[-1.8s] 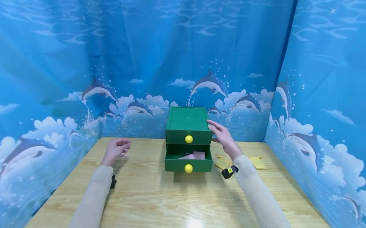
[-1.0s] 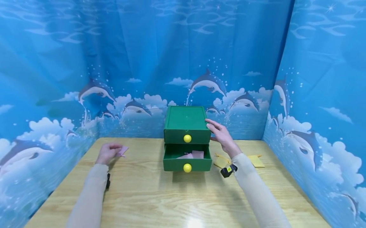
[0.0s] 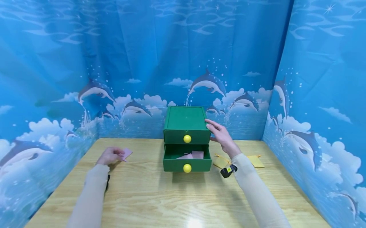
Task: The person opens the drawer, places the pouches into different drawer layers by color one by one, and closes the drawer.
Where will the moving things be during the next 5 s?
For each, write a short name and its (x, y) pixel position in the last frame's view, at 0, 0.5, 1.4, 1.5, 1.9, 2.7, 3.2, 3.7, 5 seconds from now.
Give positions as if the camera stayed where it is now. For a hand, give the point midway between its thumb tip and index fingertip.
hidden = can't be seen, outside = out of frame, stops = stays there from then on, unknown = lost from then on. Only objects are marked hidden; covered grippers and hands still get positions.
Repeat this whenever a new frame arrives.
pink drawstring pouch: (126, 153) (126, 153) (128, 152) (130, 150) (134, 145) (142, 139) (147, 139) (152, 138) (169, 144)
left hand: (122, 157) (123, 157) (130, 153) (131, 151) (134, 146) (142, 141) (146, 140) (151, 140) (167, 147)

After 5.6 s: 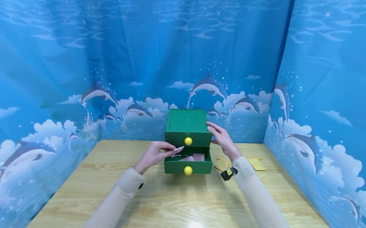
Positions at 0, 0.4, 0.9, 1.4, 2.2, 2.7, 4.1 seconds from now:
left hand: (176, 153) (178, 155) (177, 152) (178, 152) (180, 154) (185, 161) (191, 172)

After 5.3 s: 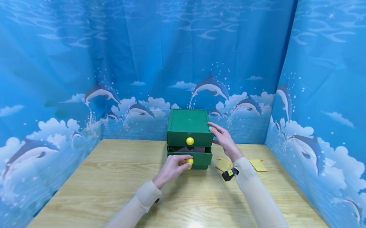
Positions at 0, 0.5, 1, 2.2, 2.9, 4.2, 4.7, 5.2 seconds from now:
left hand: (192, 161) (191, 156) (191, 154) (185, 151) (174, 138) (171, 126) stops

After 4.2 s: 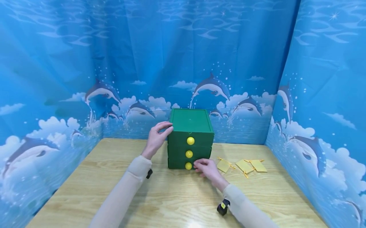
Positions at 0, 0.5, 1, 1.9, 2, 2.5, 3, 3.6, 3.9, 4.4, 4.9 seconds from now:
green drawer with yellow knob: (189, 164) (189, 164) (189, 164) (189, 165) (189, 166) (188, 169) (188, 171) (188, 174) stops
right hand: (193, 164) (192, 163) (188, 166) (186, 169) (186, 170) (187, 175) (187, 179) (187, 182) stops

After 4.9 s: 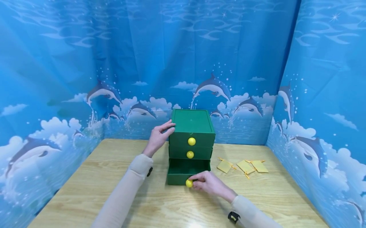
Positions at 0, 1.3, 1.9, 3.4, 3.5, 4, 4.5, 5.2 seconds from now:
right hand: (190, 184) (202, 166) (212, 163) (224, 163) (224, 164) (224, 167) (223, 164) (224, 159)

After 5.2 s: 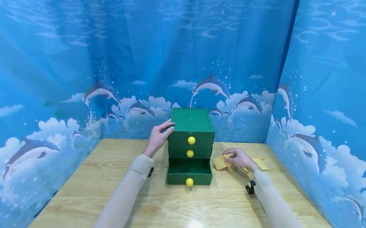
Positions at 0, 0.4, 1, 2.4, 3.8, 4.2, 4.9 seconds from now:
yellow drawstring pouch: (222, 162) (222, 159) (222, 159) (202, 162) (196, 172) stops
right hand: (223, 157) (225, 154) (225, 154) (207, 159) (202, 162) (204, 160) (212, 162)

